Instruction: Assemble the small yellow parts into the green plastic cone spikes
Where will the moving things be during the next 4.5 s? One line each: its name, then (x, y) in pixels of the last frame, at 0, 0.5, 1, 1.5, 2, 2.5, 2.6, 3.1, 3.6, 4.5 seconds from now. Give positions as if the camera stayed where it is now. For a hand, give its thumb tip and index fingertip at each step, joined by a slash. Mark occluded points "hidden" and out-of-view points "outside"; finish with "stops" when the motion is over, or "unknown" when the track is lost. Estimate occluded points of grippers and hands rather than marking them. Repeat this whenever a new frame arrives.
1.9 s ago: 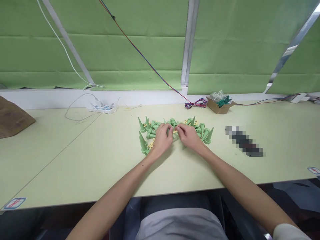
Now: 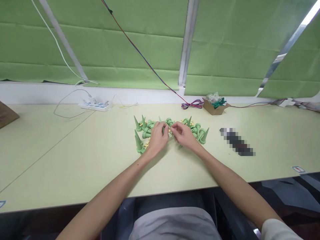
right hand: (170, 129)/(171, 131) (170, 128)/(175, 135) (171, 127)/(175, 134) (171, 128)/(176, 136) (171, 127)/(173, 134) (171, 127)/(176, 137) (171, 127)/(177, 137) (171, 129)/(174, 136) (171, 127)/(174, 135) (169, 129)/(172, 134)

